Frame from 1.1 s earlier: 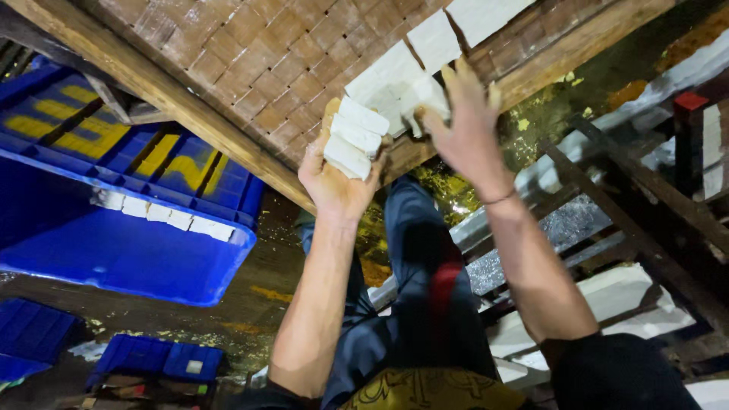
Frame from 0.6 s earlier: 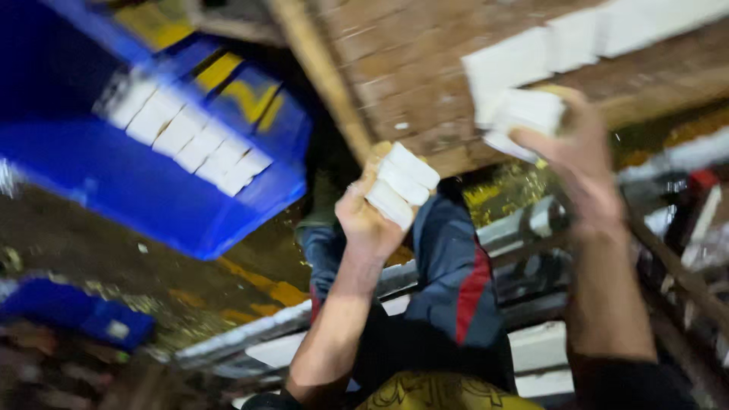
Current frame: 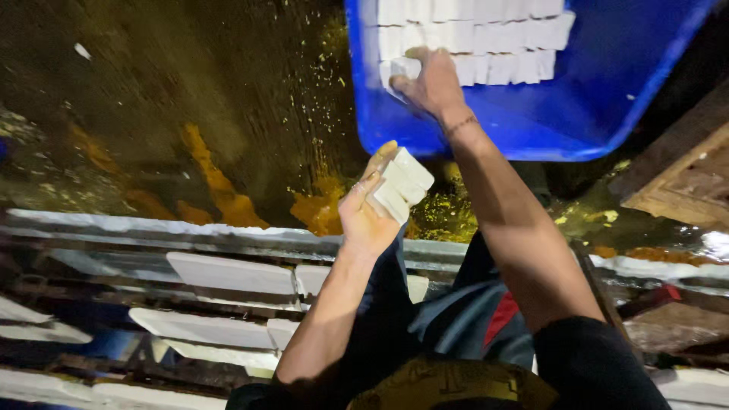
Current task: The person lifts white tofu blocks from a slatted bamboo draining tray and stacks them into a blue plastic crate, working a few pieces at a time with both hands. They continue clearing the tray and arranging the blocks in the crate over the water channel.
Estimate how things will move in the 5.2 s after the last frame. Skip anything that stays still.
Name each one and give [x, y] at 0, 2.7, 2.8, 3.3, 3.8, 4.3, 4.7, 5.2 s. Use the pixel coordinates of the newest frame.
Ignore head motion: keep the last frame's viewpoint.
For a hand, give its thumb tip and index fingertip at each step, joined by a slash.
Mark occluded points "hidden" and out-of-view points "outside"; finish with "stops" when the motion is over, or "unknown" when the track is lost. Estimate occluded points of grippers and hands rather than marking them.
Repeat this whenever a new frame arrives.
stack of white tofu blocks: hidden outside outside outside outside outside outside [705, 204]
handful of white tofu blocks: outside outside outside outside outside outside outside [696, 157]
left hand: [371, 175]/[393, 144] [501, 30]/[454, 5] [505, 28]/outside [498, 25]/outside outside outside [719, 129]/outside [674, 178]/[694, 169]
right hand: [396, 82]/[413, 57] outside outside outside outside outside outside [672, 158]/outside

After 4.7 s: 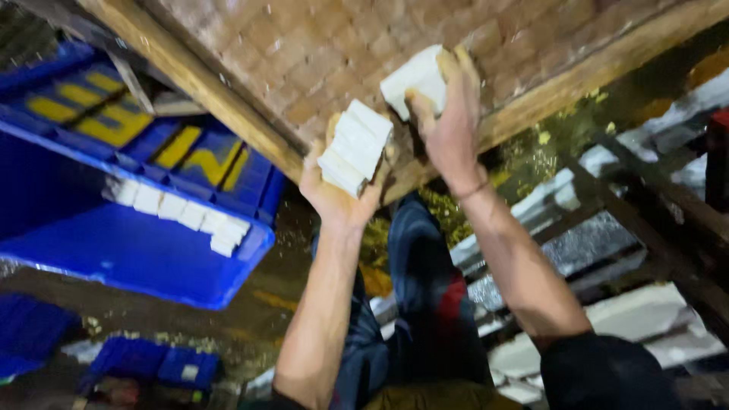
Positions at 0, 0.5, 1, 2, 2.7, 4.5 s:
stack of white tofu blocks: [354, 146] [351, 199] [239, 303] [259, 191] [237, 196] [237, 196]
handful of white tofu blocks: [415, 82] [403, 108] [232, 247] hidden hidden hidden
single white tofu block: [428, 121] [428, 121] [428, 121] [428, 121] [452, 97] [313, 178]
left hand: [314, 145]/[337, 118] [318, 203]/[341, 171] [234, 306]/[244, 279] [238, 178]/[257, 155] [273, 176]/[265, 160] [260, 178]/[249, 175]
right hand: [414, 92]/[448, 47] [384, 131]/[390, 80] [241, 245]/[236, 218] [275, 201]/[270, 168] [448, 82]/[464, 67] [314, 175]/[292, 143]

